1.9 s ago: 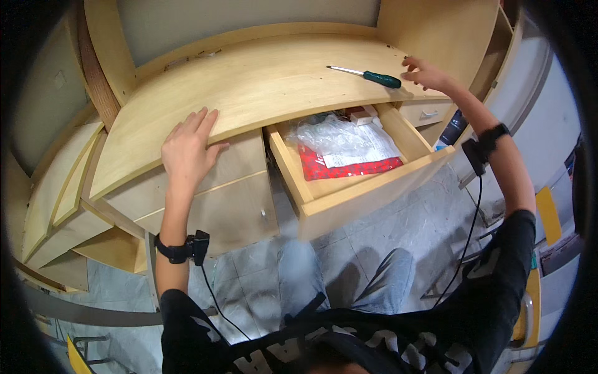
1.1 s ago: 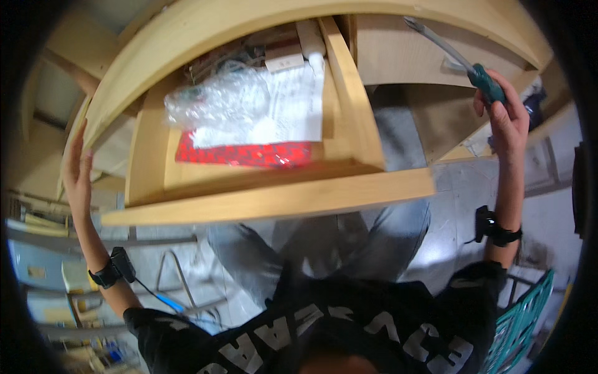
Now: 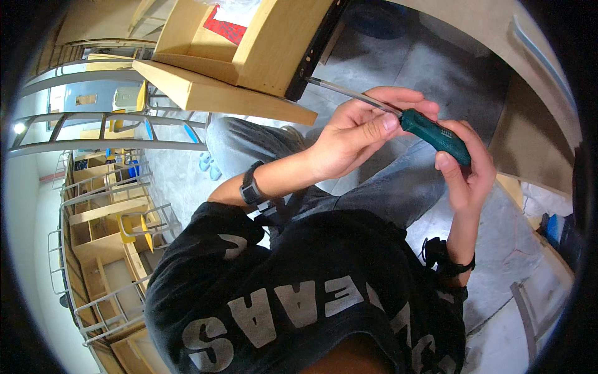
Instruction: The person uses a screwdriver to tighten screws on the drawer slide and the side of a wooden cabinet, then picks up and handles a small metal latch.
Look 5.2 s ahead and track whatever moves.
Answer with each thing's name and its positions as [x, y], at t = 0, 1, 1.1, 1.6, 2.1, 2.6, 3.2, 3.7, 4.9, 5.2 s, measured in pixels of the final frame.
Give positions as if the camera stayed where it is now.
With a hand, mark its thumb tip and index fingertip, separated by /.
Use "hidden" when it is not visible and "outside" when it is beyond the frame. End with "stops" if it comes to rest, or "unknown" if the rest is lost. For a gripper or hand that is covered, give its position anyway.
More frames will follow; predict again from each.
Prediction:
green-handled screwdriver: [407, 120] [406, 117] [403, 119] [396, 121] [402, 123] [409, 119] [409, 122] [403, 128] [424, 120] [421, 110]
left hand: [395, 119]/[422, 97] [365, 103]/[403, 108] [360, 105]/[398, 113] [347, 108]/[387, 121] [376, 111]/[413, 101] [399, 107]/[419, 99] [426, 142]/[435, 125] [429, 129]/[442, 128] [437, 107]/[454, 106] [433, 91]/[450, 94]
right hand: [440, 152]/[446, 126] [449, 148]/[457, 122] [447, 148]/[454, 124] [464, 132]/[431, 145] [432, 153]/[440, 119] [464, 145]/[456, 139] [500, 140]/[468, 138] [453, 160]/[471, 152] [496, 136]/[471, 146] [464, 141]/[481, 129]

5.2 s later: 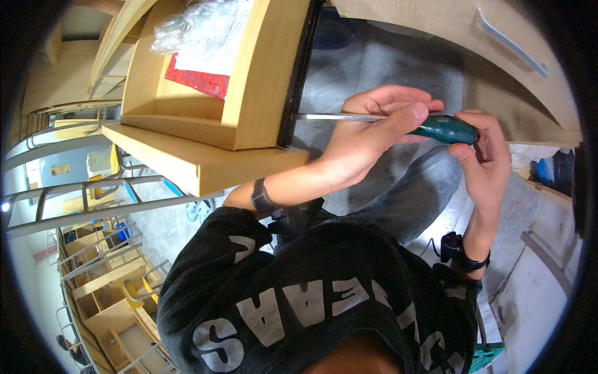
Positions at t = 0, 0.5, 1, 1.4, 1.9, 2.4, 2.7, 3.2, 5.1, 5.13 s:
green-handled screwdriver: [406, 122] [400, 113] [402, 110] [399, 110] [405, 117] [401, 112] [403, 118] [401, 117] hidden hidden
left hand: [417, 104]/[430, 100] [426, 131]/[437, 98] [422, 108]/[437, 94] [420, 121]/[426, 94] [420, 97]/[440, 107] [426, 119]/[432, 86] [415, 101]/[437, 99] [418, 121]/[431, 99] [306, 197]/[319, 191] [303, 199]/[316, 193]
right hand: [451, 139]/[462, 122] [495, 115]/[467, 111] [472, 133]/[476, 111] [492, 112]/[480, 98] [459, 140]/[481, 131] [472, 110]/[465, 103] [470, 135]/[477, 115] [463, 116]/[461, 101] [261, 38]/[245, 34] [265, 40]/[251, 35]

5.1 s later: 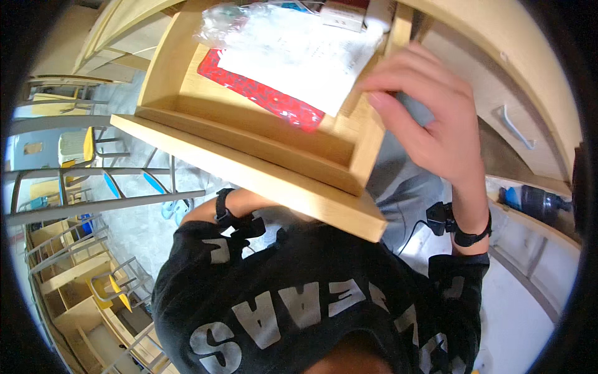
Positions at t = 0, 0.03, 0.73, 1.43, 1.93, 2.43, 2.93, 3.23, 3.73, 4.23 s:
green-handled screwdriver: hidden hidden [183, 233] [118, 166] [101, 126] [118, 98] [146, 90] [152, 91] [156, 88] [168, 85]
wooden drawer with papers and plastic wrap: [269, 108] [269, 108] [231, 96] [221, 90] stops
left hand: [319, 209]/[329, 204] [317, 211]/[326, 205] [177, 266]/[176, 259] [120, 157]/[126, 159] [99, 129]/[99, 119] [87, 129]/[103, 108] [161, 89]/[170, 84] [169, 91]/[176, 88] [174, 89]/[181, 85] [182, 89]/[184, 97]
right hand: [388, 95]/[380, 86] [390, 97]/[383, 88] [260, 178]/[268, 142] [178, 151]/[202, 128] [96, 95]/[109, 87] [111, 67]/[111, 71] [126, 94]/[130, 95] [132, 95]/[139, 97] [134, 92]/[141, 93] [150, 87]/[158, 84]

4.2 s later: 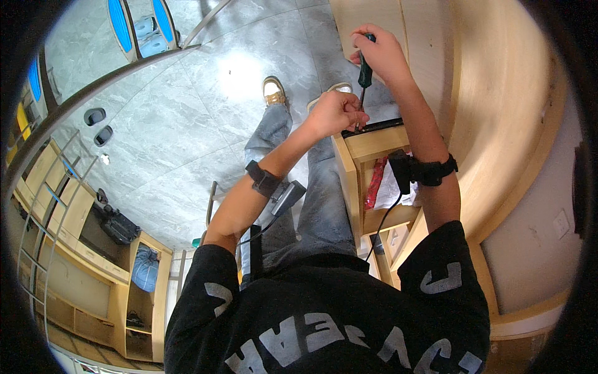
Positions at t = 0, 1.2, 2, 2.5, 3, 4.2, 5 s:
left hand: [366, 116]/[358, 118] [362, 118]/[356, 114] [368, 89]/[362, 82] [367, 77]/[374, 79] [361, 70]/[369, 73] [362, 76]/[363, 70] [343, 110]/[347, 112]
right hand: [352, 33]/[356, 35] [364, 23]/[366, 39] [327, 52]/[348, 40] [345, 49]/[355, 33] [357, 46]/[363, 29] [351, 48]/[355, 28] [356, 48]/[361, 30]

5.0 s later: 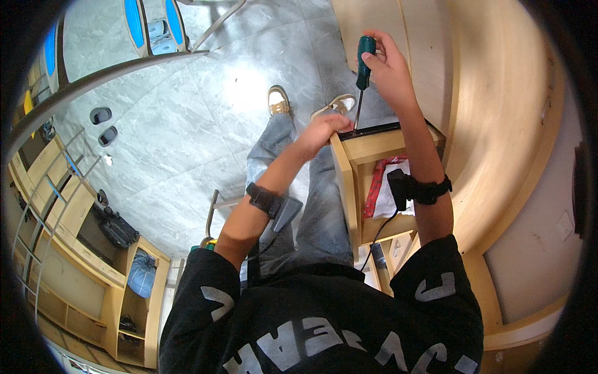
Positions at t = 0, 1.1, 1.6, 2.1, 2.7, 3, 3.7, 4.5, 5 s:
green-handled screwdriver: [363, 84] [362, 85] [362, 84] [368, 85] [359, 84] [361, 83] [359, 84] [367, 84] [393, 84]
left hand: [347, 116]/[351, 118] [351, 130]/[358, 128] [357, 129]/[359, 130] [358, 125]/[364, 128] [361, 123]/[362, 128] [359, 121]/[360, 126] [356, 123]/[357, 125] [350, 134]/[354, 132] [350, 132]/[351, 130]
right hand: [359, 53]/[365, 36] [353, 52]/[357, 33] [355, 51]/[361, 32] [367, 51]/[370, 34] [353, 45]/[355, 31] [358, 46]/[358, 33] [356, 48]/[357, 32] [366, 41]/[364, 30] [401, 30]/[398, 24]

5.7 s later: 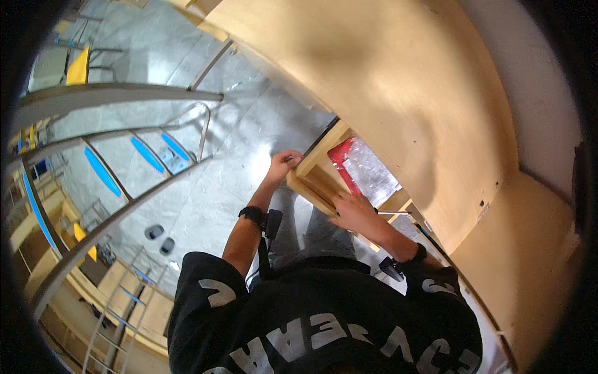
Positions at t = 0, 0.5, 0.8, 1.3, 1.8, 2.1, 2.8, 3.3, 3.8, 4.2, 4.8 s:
green-handled screwdriver: [376, 211] [364, 221] [364, 223] [353, 218] [368, 209] [386, 187] [401, 172] [408, 236] [406, 234] [404, 233] [401, 230]
wooden drawer with papers and plastic wrap: [346, 178] [348, 178] [348, 179] [345, 180] [359, 176] [369, 161] hidden hidden hidden hidden hidden
empty wooden drawer: hidden [414, 211] [414, 211] [414, 211] [414, 211] [414, 211] [414, 211] [412, 205] [393, 204] [388, 218] [380, 216]
left hand: [300, 158]/[302, 157] [292, 156]/[293, 155] [291, 149]/[285, 151] [315, 161]/[313, 159] [318, 173]/[321, 166] [301, 164]/[304, 158] [256, 181]/[257, 179] [253, 185]/[253, 184] [335, 208]/[331, 207] [382, 227]/[380, 222] [369, 239]/[370, 235]
right hand: [332, 217]/[336, 205] [333, 217]/[337, 214] [334, 219]/[338, 214] [327, 217]/[330, 210] [341, 200]/[341, 194] [368, 173]/[372, 165] [380, 153]/[383, 148] [410, 218]/[415, 213] [390, 232]/[392, 227] [372, 262]/[371, 258] [415, 223]/[416, 221]

